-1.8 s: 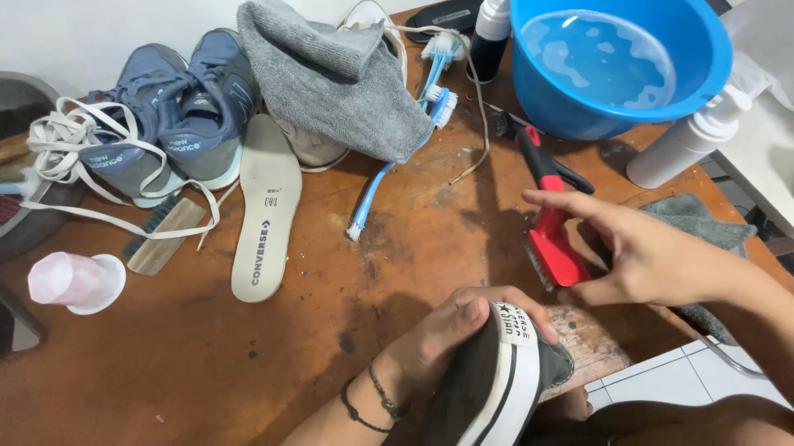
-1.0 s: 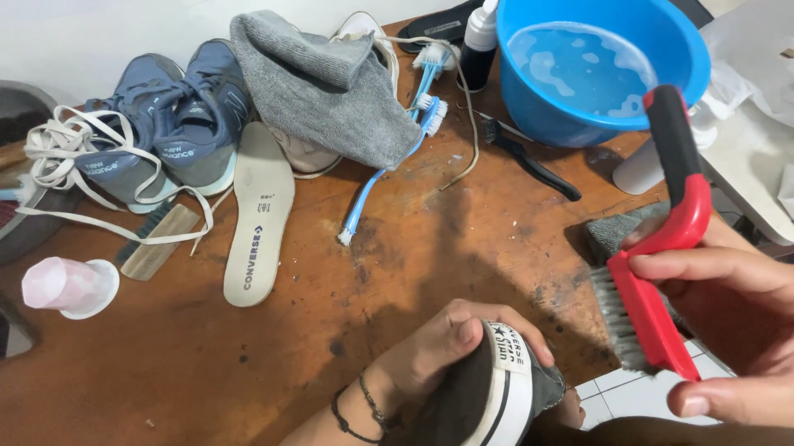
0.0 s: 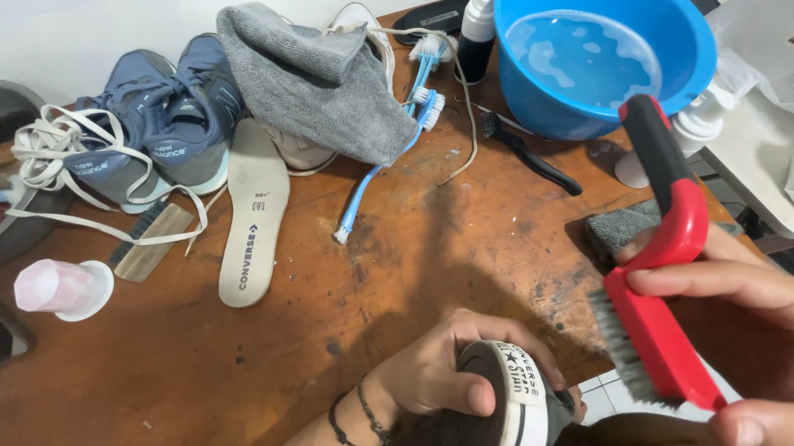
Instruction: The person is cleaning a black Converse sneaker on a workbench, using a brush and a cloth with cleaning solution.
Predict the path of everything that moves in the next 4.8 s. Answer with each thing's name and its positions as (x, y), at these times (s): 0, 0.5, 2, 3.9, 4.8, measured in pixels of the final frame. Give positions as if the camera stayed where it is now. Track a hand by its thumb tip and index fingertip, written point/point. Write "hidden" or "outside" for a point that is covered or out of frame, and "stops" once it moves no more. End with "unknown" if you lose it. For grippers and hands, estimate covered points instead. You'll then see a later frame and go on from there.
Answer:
red and black scrub brush: (670, 248) (784, 237) (709, 380) (618, 404) (675, 345)
black Converse sneaker: (511, 396) (485, 343) (463, 324) (455, 330) (447, 333)
left hand: (496, 402)/(556, 377) (556, 436)/(508, 372) (466, 361)/(476, 361) (491, 384)/(488, 382) (501, 385)/(483, 384)
right hand: (723, 412)/(634, 281) (785, 328)/(771, 199) (598, 437)/(615, 363) (577, 424)/(615, 405) (646, 407)/(634, 377)

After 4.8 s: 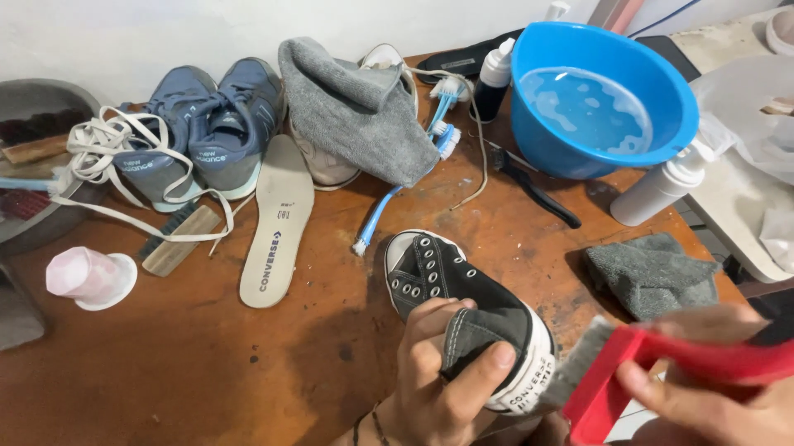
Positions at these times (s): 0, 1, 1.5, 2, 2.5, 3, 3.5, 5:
red and black scrub brush: (664, 357) (686, 372) (681, 414) (688, 420) (694, 432) (718, 327) (663, 384) (680, 332)
left hand: (517, 366)/(507, 356) (511, 384)/(508, 365) (527, 394)/(514, 366) (501, 371)/(506, 359) (535, 414)/(496, 360) (504, 400)/(478, 363) (474, 382)/(486, 364) (526, 389)/(528, 382)
right hand: (637, 414)/(627, 385) (580, 423)/(588, 419) (614, 397)/(602, 398) (617, 411)/(601, 386) (634, 406)/(621, 384) (720, 414)/(657, 346) (588, 384)/(593, 361) (594, 404)/(606, 377)

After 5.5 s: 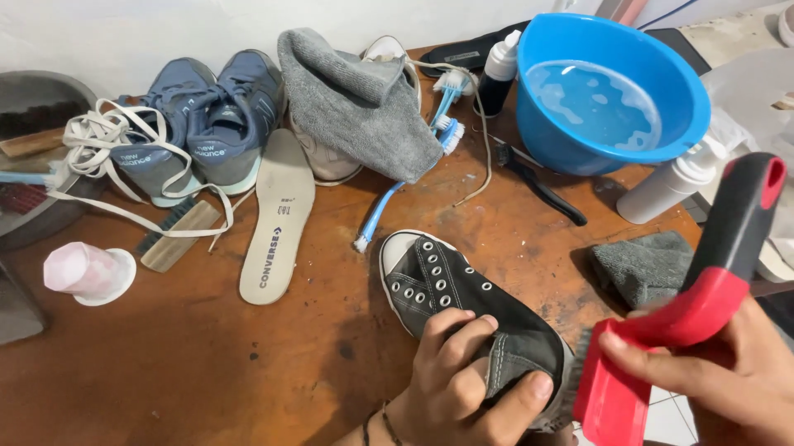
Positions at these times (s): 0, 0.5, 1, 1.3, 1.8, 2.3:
red and black scrub brush: (682, 320) (677, 315) (681, 305) (690, 315) (723, 290) (708, 322)
left hand: (563, 420)/(542, 382) (558, 429)/(551, 377) (546, 423)/(551, 374) (556, 429)/(546, 378) (518, 392)/(527, 390) (498, 395)/(511, 383)
right hand: (597, 359)/(617, 347) (601, 363)/(608, 344) (617, 362)/(626, 337) (617, 364)/(639, 333) (668, 424)/(715, 296) outside/(639, 332)

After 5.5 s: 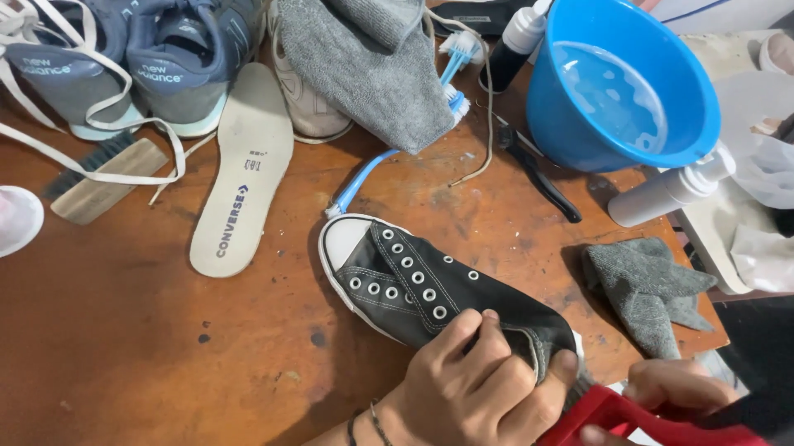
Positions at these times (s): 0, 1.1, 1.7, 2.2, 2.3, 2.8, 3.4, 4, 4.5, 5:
red and black scrub brush: (645, 421) (709, 321) (709, 340) (671, 322) (709, 272) (699, 331) (696, 343) (732, 366) (740, 375) (736, 422)
black Converse sneaker: (453, 304) (455, 307) (467, 306) (473, 309) (488, 316) (494, 319) (494, 318) (503, 326) stops
left hand: (565, 355)/(565, 356) (567, 370)/(567, 355) (558, 373)/(573, 359) (566, 385)/(575, 385) (560, 391)/(572, 395) (566, 408)/(578, 394) (561, 412)/(580, 406) (560, 414)/(571, 410) (555, 414)/(574, 410) (546, 401)/(568, 413)
right hand: (695, 377)/(708, 386) (612, 409)/(662, 343) (589, 403)/(588, 341) (625, 390)/(643, 332) (676, 384)/(678, 305) outside/(631, 369) (616, 442)/(636, 382) outside/(648, 399) outside outside

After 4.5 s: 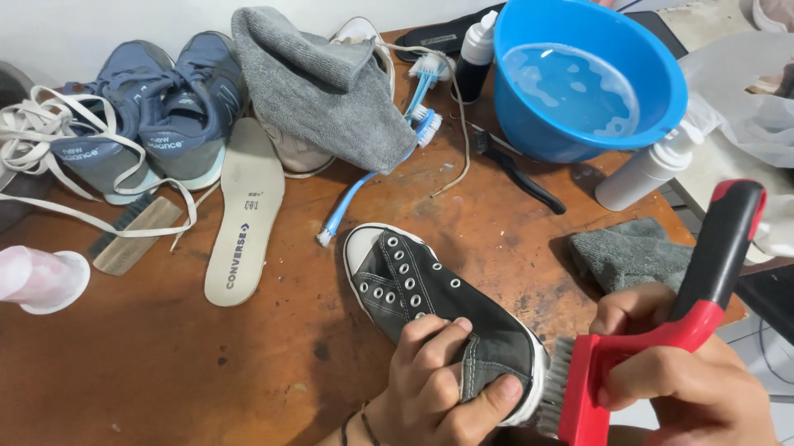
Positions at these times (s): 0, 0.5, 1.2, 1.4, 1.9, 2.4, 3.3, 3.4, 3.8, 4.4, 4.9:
red and black scrub brush: (664, 337) (661, 381) (621, 307) (621, 311) (629, 325) (637, 327) (676, 379) (658, 348) (702, 339) (712, 343) (719, 289)
black Converse sneaker: (449, 317) (451, 320) (460, 318) (459, 316) (459, 317) (457, 316) (460, 326) (461, 329) (464, 324) (461, 329) (468, 328)
left hand: (502, 391)/(509, 384) (496, 380)/(505, 387) (517, 393)/(525, 392) (515, 395)/(528, 391) (520, 395)/(528, 391) (516, 393)/(529, 388) (489, 399)/(498, 404) (486, 397)/(497, 407) (480, 403)/(490, 399) (487, 404)/(485, 400) (478, 427)/(485, 401)
right hand: (567, 426)/(607, 413) outside/(598, 420) (568, 439)/(602, 376) (559, 427)/(597, 374) (558, 420)/(595, 378) (568, 416)/(604, 378) (603, 436)/outside outside/(600, 416) (577, 425)/(623, 370) (583, 410)/(635, 362) (609, 403)/(669, 322)

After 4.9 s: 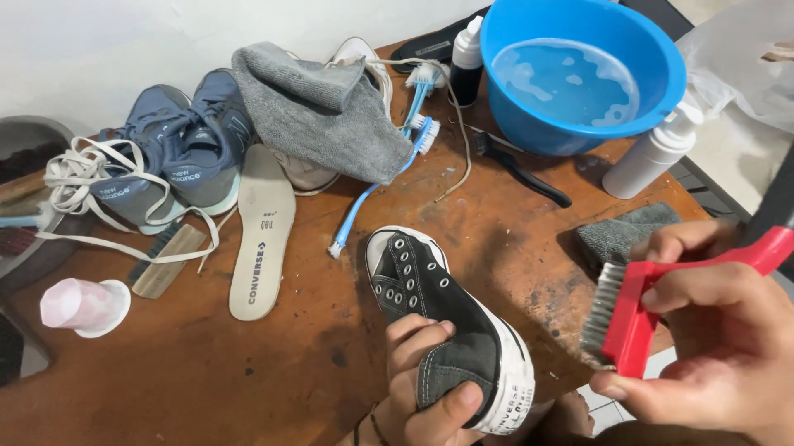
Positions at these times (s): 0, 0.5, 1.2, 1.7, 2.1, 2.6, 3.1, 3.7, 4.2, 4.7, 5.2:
red and black scrub brush: (701, 270) (698, 280) (687, 304) (652, 369) (657, 365) (656, 376) (652, 366) (654, 404) (668, 375) (641, 353) (647, 375)
left hand: (469, 419)/(471, 392) (491, 392)/(470, 386) (483, 390)/(466, 385) (454, 434)/(459, 388) (459, 441)/(456, 386) (478, 445)/(447, 383) (468, 415)/(443, 384) (469, 444)/(449, 385) (458, 422)/(449, 384) (451, 444)/(453, 383) (455, 429)/(456, 386)
right hand: (601, 390)/(654, 306) (581, 405)/(638, 312) (571, 414)/(617, 351) (559, 413)/(568, 427) (591, 420)/(578, 399) (565, 414)/(581, 402) (594, 371)/(596, 356) (565, 416)/(583, 389) (577, 390)/(609, 410) (587, 397)/(578, 383) (569, 387)/(583, 366)

